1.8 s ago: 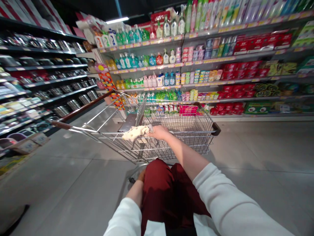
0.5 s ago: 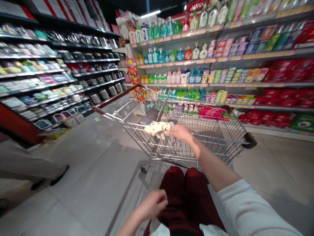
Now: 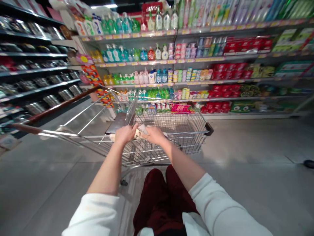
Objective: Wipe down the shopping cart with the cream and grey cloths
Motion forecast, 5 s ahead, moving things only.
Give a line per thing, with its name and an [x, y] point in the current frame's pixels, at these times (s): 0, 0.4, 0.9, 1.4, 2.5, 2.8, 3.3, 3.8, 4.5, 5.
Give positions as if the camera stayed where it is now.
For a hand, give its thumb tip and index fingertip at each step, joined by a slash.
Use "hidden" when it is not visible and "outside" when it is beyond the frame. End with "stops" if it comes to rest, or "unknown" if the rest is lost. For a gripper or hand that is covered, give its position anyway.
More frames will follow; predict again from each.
cream cloth: [129, 134] [133, 133] [133, 134] [140, 134] [156, 137] [153, 136] [118, 134] [98, 133] [103, 142] [128, 139]
grey cloth: [143, 130] [155, 131] [195, 129] [161, 130] [201, 131] stops
left hand: [138, 124]/[133, 132] [138, 125]/[132, 132] [139, 127]/[134, 130] [153, 128]/[148, 133] [166, 132]/[164, 133] [155, 132]/[152, 134] [111, 132]/[109, 134] [96, 133]/[97, 134] [120, 131]/[117, 137] [148, 130]/[144, 135]
right hand: [141, 134]/[143, 131] [154, 137]/[158, 133] [190, 130]/[192, 128] [159, 133]/[163, 133] [201, 129]/[201, 132] [201, 131]/[203, 134] [200, 131]/[203, 134] [201, 131]/[203, 133] [201, 130]/[203, 132] [202, 131]/[202, 135]

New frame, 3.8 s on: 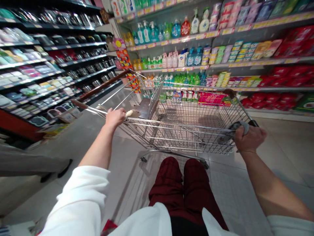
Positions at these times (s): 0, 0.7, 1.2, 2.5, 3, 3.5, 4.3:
cream cloth: [126, 114] [130, 124] [151, 125] stops
grey cloth: [239, 128] [240, 128] [241, 131] [188, 131] [244, 142] [265, 142] [179, 128]
left hand: [124, 114]/[125, 115] [144, 115]/[141, 120] [171, 118]/[167, 123] [165, 121]/[163, 126] stops
right hand: [240, 129]/[242, 132] [241, 128]/[243, 131] [242, 130]/[241, 135] [186, 138]/[190, 132] [241, 141]/[244, 140] [267, 129]/[265, 136] [176, 139]/[179, 131]

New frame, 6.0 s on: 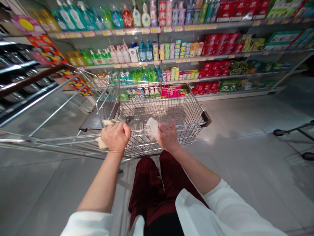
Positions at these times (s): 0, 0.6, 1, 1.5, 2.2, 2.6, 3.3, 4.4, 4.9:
grey cloth: [153, 128] [195, 124] [161, 127] [135, 129] [165, 126] [204, 123] [200, 113] [150, 137] [152, 135]
right hand: [155, 134]/[154, 127] [190, 126]/[196, 119] [155, 136]/[160, 124] [136, 137]/[139, 130] [167, 133]/[166, 125] [205, 122]/[204, 115] [195, 113]/[198, 114] [138, 133]/[151, 134] [143, 136]/[150, 135]

